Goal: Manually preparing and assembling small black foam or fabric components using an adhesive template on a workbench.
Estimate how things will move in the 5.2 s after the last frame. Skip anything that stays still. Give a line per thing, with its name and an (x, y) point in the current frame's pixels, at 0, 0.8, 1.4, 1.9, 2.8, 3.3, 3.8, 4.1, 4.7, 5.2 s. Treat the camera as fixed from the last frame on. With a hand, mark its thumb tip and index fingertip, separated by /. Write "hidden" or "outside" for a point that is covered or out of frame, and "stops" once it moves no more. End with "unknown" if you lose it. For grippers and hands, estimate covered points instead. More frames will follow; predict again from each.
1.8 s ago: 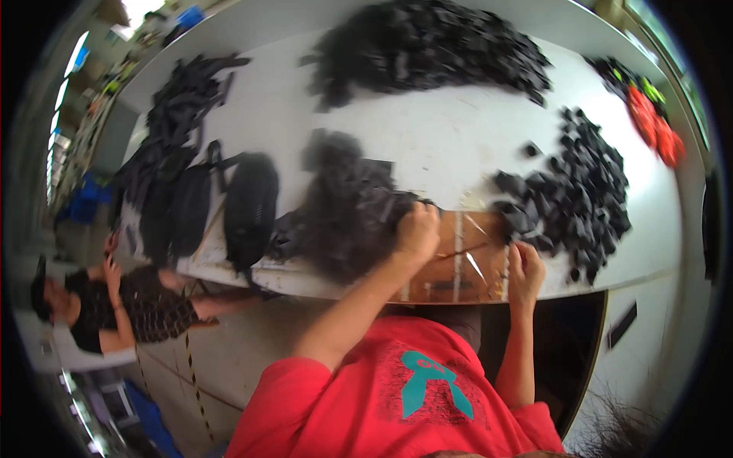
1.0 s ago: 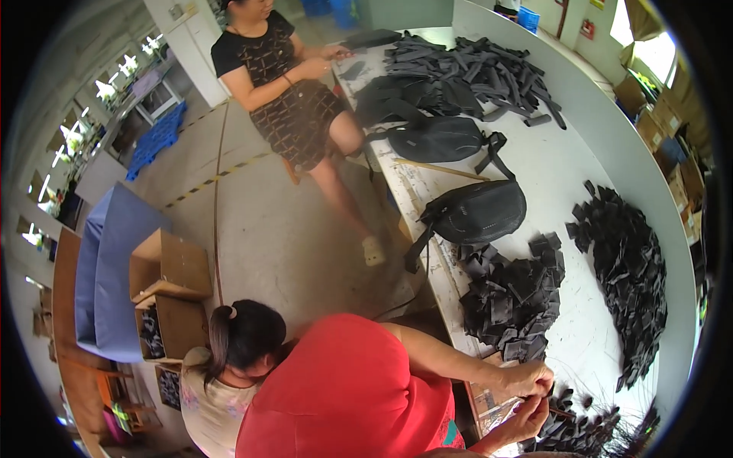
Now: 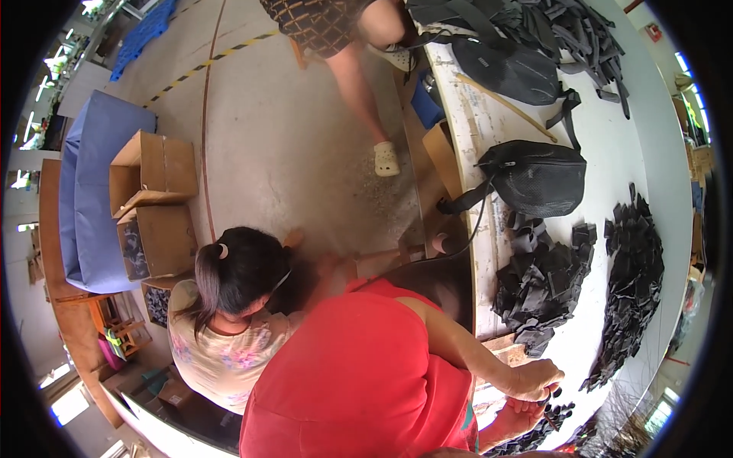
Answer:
small black fabric piece: (547, 394) (521, 401) (500, 405) (510, 411) (531, 419) (556, 427) (557, 428) (557, 428) (557, 429) (552, 421)
left hand: (542, 391)/(547, 389) (548, 402)/(549, 397) (515, 400)/(517, 400) (534, 410)/(538, 410) (551, 415)/(544, 416) (554, 421)/(552, 417) (556, 421)/(552, 420) (560, 419)/(555, 419) (554, 420)/(553, 417) (548, 414)/(551, 412)
right hand: (543, 398)/(541, 391) (550, 403)/(547, 396) (514, 403)/(516, 392) (531, 426)/(519, 424) (538, 419)/(541, 404) unknown

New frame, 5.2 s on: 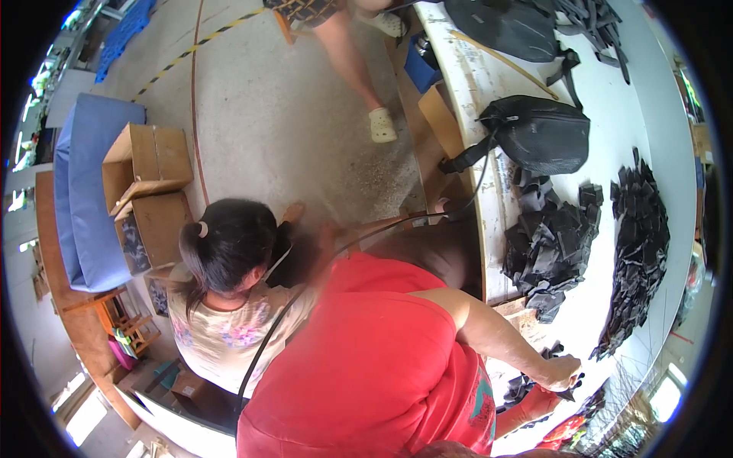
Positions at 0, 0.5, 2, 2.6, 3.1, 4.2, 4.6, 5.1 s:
small black fabric piece: (566, 393) (545, 375) hidden (581, 360) stops
small black fabric piece: hidden hidden hidden (546, 359) (541, 372) (570, 377) (560, 365) hidden
left hand: (563, 385)/(566, 383) (561, 386)/(567, 386) (541, 305)/(544, 297) (545, 356)/(546, 354) (534, 373)/(540, 368) (581, 366)/(581, 368) (563, 349)/(565, 346) (540, 305)/(542, 297)

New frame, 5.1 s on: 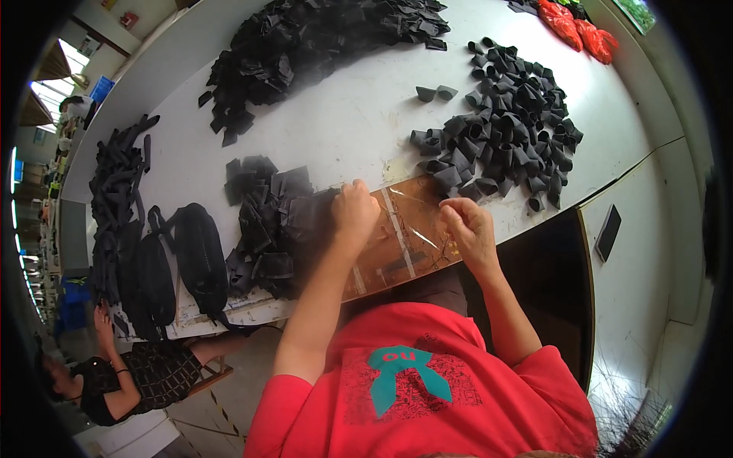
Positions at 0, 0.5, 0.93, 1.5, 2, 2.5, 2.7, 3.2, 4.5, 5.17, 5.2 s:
small black fabric piece: hidden (362, 214) (343, 227) (341, 238) (391, 252) (374, 247) (385, 263) (382, 233) (387, 220) (449, 128) (449, 130)
left hand: (367, 195)/(358, 195) (344, 208)/(343, 208) (333, 219)/(333, 217) (335, 237)/(336, 235) (332, 259)/(333, 248) (372, 255)/(365, 250) (377, 268)/(372, 256) (357, 224)/(359, 214) (381, 223)/(375, 213) (349, 220)/(339, 215) (349, 221)/(337, 217)
right hand: (446, 209)/(444, 207) (383, 258)/(384, 252) (346, 250)/(352, 226) (343, 249)/(346, 239) (404, 254)/(404, 249) (388, 251)/(390, 247) (392, 258)/(392, 256) (387, 206)/(392, 231) (390, 229)/(396, 220) (459, 155)/(459, 166) (465, 153)/(464, 159)

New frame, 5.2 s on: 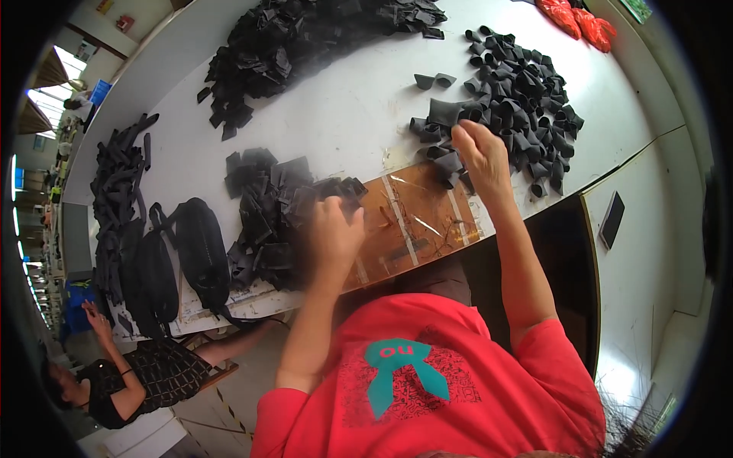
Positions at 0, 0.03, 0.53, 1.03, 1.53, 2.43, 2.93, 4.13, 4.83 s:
small black fabric piece: hidden hidden (363, 226) (372, 238) (373, 230) (385, 209) (381, 207) (434, 134) hidden
small black fabric piece: hidden hidden hidden hidden hidden hidden hidden (353, 187) (374, 217)
left hand: (347, 210)/(338, 205) (347, 211)/(336, 208) (350, 228)/(351, 224) (361, 240)/(353, 233) (352, 229)/(350, 210) (375, 205)/(383, 197) (376, 205)/(379, 197) (347, 185)/(333, 182) (346, 227)/(341, 221)
right hand: (455, 139)/(456, 150) (461, 137)/(461, 144) (375, 248)/(378, 242) (389, 239)/(385, 226) (381, 191)/(385, 218) (385, 213)/(389, 203) (382, 213)/(389, 204) (448, 139)/(452, 138) (417, 236)/(418, 234)

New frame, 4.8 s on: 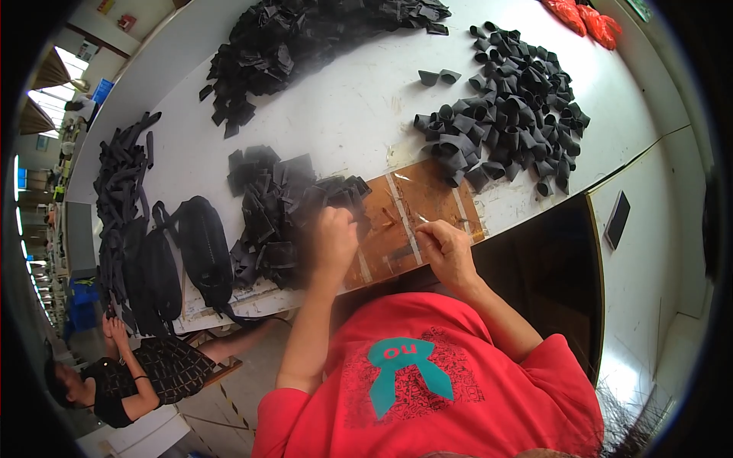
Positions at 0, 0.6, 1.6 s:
small black fabric piece: (379, 216) (402, 251) (400, 261)
left hand: (352, 225)/(347, 219) (383, 264)/(365, 245) (380, 255)/(381, 253)
right hand: (423, 235)/(424, 233) (408, 234)/(399, 228) (400, 242)/(396, 235)

